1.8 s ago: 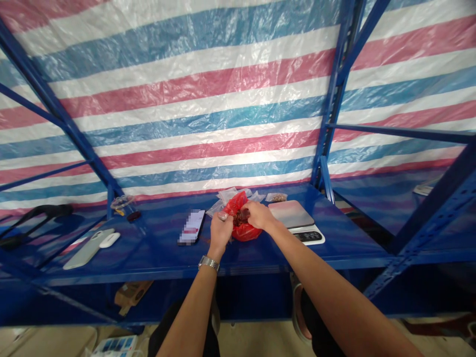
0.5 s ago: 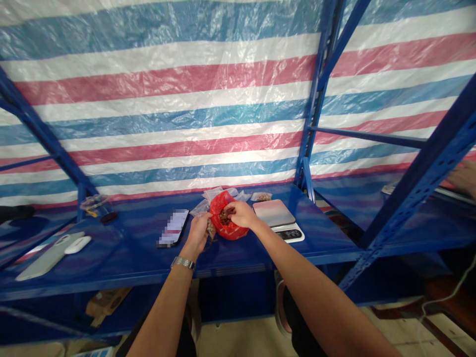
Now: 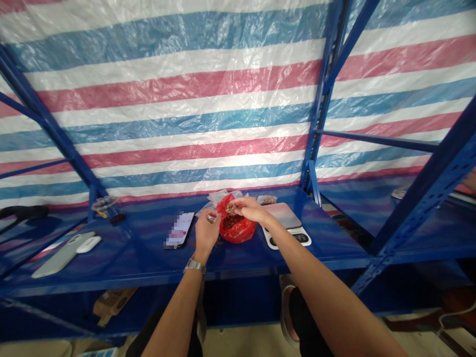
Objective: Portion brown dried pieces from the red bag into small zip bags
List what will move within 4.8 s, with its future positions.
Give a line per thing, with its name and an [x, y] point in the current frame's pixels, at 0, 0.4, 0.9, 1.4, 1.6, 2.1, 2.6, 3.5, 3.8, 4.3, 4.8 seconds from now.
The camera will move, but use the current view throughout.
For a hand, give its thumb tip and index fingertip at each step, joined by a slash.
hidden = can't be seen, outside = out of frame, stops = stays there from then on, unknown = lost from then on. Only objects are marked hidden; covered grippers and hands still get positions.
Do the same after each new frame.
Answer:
small clear zip bag: [211, 217] [216, 218] [211, 216] [214, 212] [220, 212] [230, 209] [244, 222] [243, 229] [243, 226] [239, 212] [284, 216]
left hand: [220, 215]/[217, 216] [225, 217]/[222, 215] [221, 215]/[215, 216] [220, 216]/[216, 205] [224, 216]/[220, 202] [240, 213]/[229, 197] [250, 216]/[249, 217] [245, 223]/[248, 224] [244, 221]/[247, 220] [241, 218]/[234, 201] [241, 218]/[236, 205]

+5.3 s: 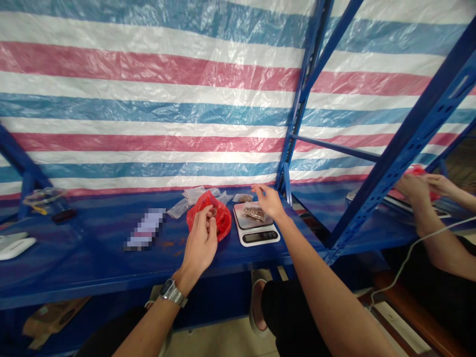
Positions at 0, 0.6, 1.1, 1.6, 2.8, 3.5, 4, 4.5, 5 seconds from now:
small clear zip bag: [254, 213] [254, 213] [252, 208] hidden [210, 218] [213, 212] [243, 208] [252, 210] [253, 211]
left hand: [213, 218]/[213, 207] [205, 221]/[207, 208] [196, 222]/[196, 210] [204, 222]/[209, 216] [205, 223]/[205, 211] [209, 223]/[204, 203] [202, 215]/[194, 198] stops
right hand: [255, 188]/[250, 188] [253, 188]/[250, 191] [246, 210]/[247, 199] unknown

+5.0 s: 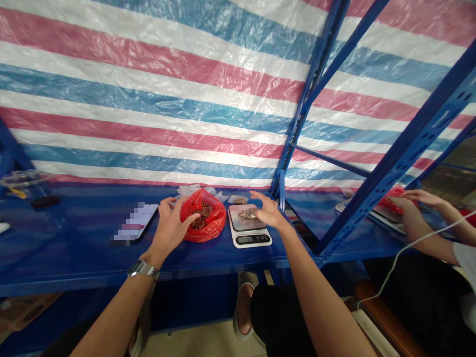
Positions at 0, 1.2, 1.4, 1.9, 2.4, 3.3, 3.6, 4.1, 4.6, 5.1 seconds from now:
small clear zip bag: [248, 213] [251, 211] [241, 207] [206, 214] [215, 210] [249, 217] [249, 217] [249, 217] [242, 205] [178, 206]
left hand: [197, 213]/[189, 198] [191, 232]/[189, 219] [188, 231]/[187, 218] [201, 218]/[203, 208] [207, 223]/[199, 198] [196, 216]/[194, 202] [199, 214]/[201, 204] [192, 222]/[194, 214] [199, 224]/[201, 213] [185, 204]/[185, 200]
right hand: [254, 213]/[249, 193] [249, 215]/[244, 201] [236, 210]/[232, 197] [211, 215]/[197, 204] [212, 213]/[209, 200] [260, 208]/[255, 193] [255, 203]/[251, 195] [249, 204]/[250, 198] [241, 207]/[242, 198] [209, 209]/[204, 196]

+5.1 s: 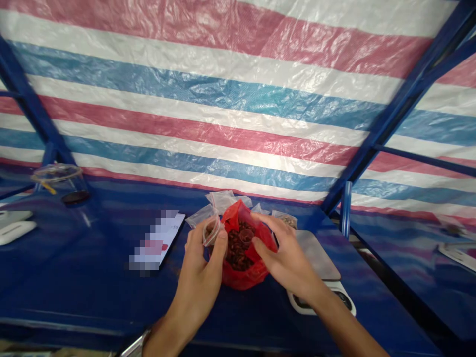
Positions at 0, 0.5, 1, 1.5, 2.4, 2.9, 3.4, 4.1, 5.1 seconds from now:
small clear zip bag: [212, 231] [226, 240] [230, 246] [225, 234] [307, 246] [307, 246] [307, 246] [285, 238] [256, 252]
small clear plastic scoop cup: [245, 236] [246, 231] [236, 236] [248, 220] [250, 234] stops
left hand: [223, 234]/[222, 222] [229, 245]/[232, 226] [237, 248]/[241, 233] [233, 237]/[231, 220] [229, 237]/[235, 223] [234, 238]/[235, 227] [242, 244]/[241, 230] [242, 248]/[242, 229] [234, 248]/[246, 238]
right hand: [255, 240]/[248, 218] [250, 237]/[246, 223] [249, 244]/[229, 232] [251, 236]/[250, 214] [315, 253]/[304, 229] [330, 241]/[316, 224] [315, 240]/[308, 227] [282, 240]/[279, 234] [253, 251]/[244, 239]

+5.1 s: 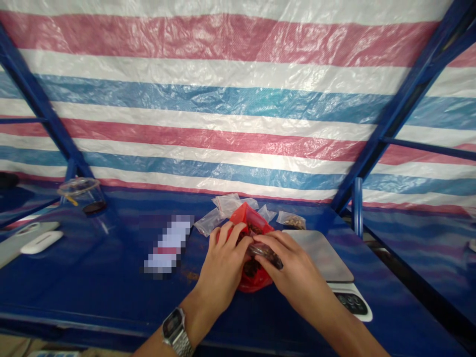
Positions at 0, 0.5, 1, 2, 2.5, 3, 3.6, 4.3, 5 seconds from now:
small clear zip bag: [264, 254] [261, 247] [262, 237] [318, 246] [318, 246] [318, 246] [315, 239] [264, 251] [266, 244]
left hand: [242, 251]/[254, 240] [248, 247]/[255, 227] [256, 241]/[258, 228] [245, 238]/[251, 222] [243, 238]/[250, 227] [243, 239]/[249, 228] [241, 237]/[246, 228] [250, 248]/[257, 241] [251, 248]/[252, 219]
right hand: [260, 253]/[251, 241] [263, 254]/[257, 236] [262, 252]/[261, 227] [330, 230]/[323, 215] [338, 226]/[329, 217] [326, 229]/[316, 220] [314, 241]/[311, 234] [266, 252]/[256, 238] [273, 249]/[265, 240]

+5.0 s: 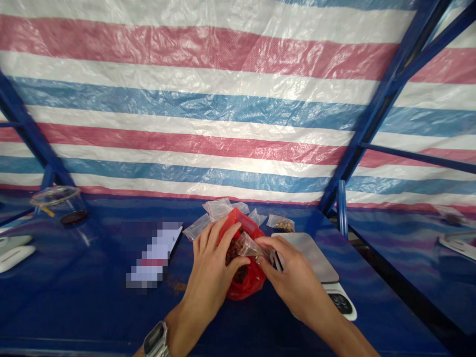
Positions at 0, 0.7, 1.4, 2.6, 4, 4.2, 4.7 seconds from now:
small clear zip bag: [254, 249] [278, 243] [306, 249] [306, 249] [254, 250] [247, 249] [254, 262]
left hand: [240, 254]/[240, 224] [247, 250]/[249, 223] [240, 246]/[244, 227] [238, 262]/[250, 254] [256, 255]/[252, 237] [241, 245]/[241, 229] [244, 246]/[241, 233]
right hand: [261, 255]/[253, 245] [278, 243]/[274, 225] [333, 229]/[325, 219] [313, 235]/[306, 227] [255, 263]/[253, 230] [260, 250]/[253, 241] [265, 241]/[262, 254]

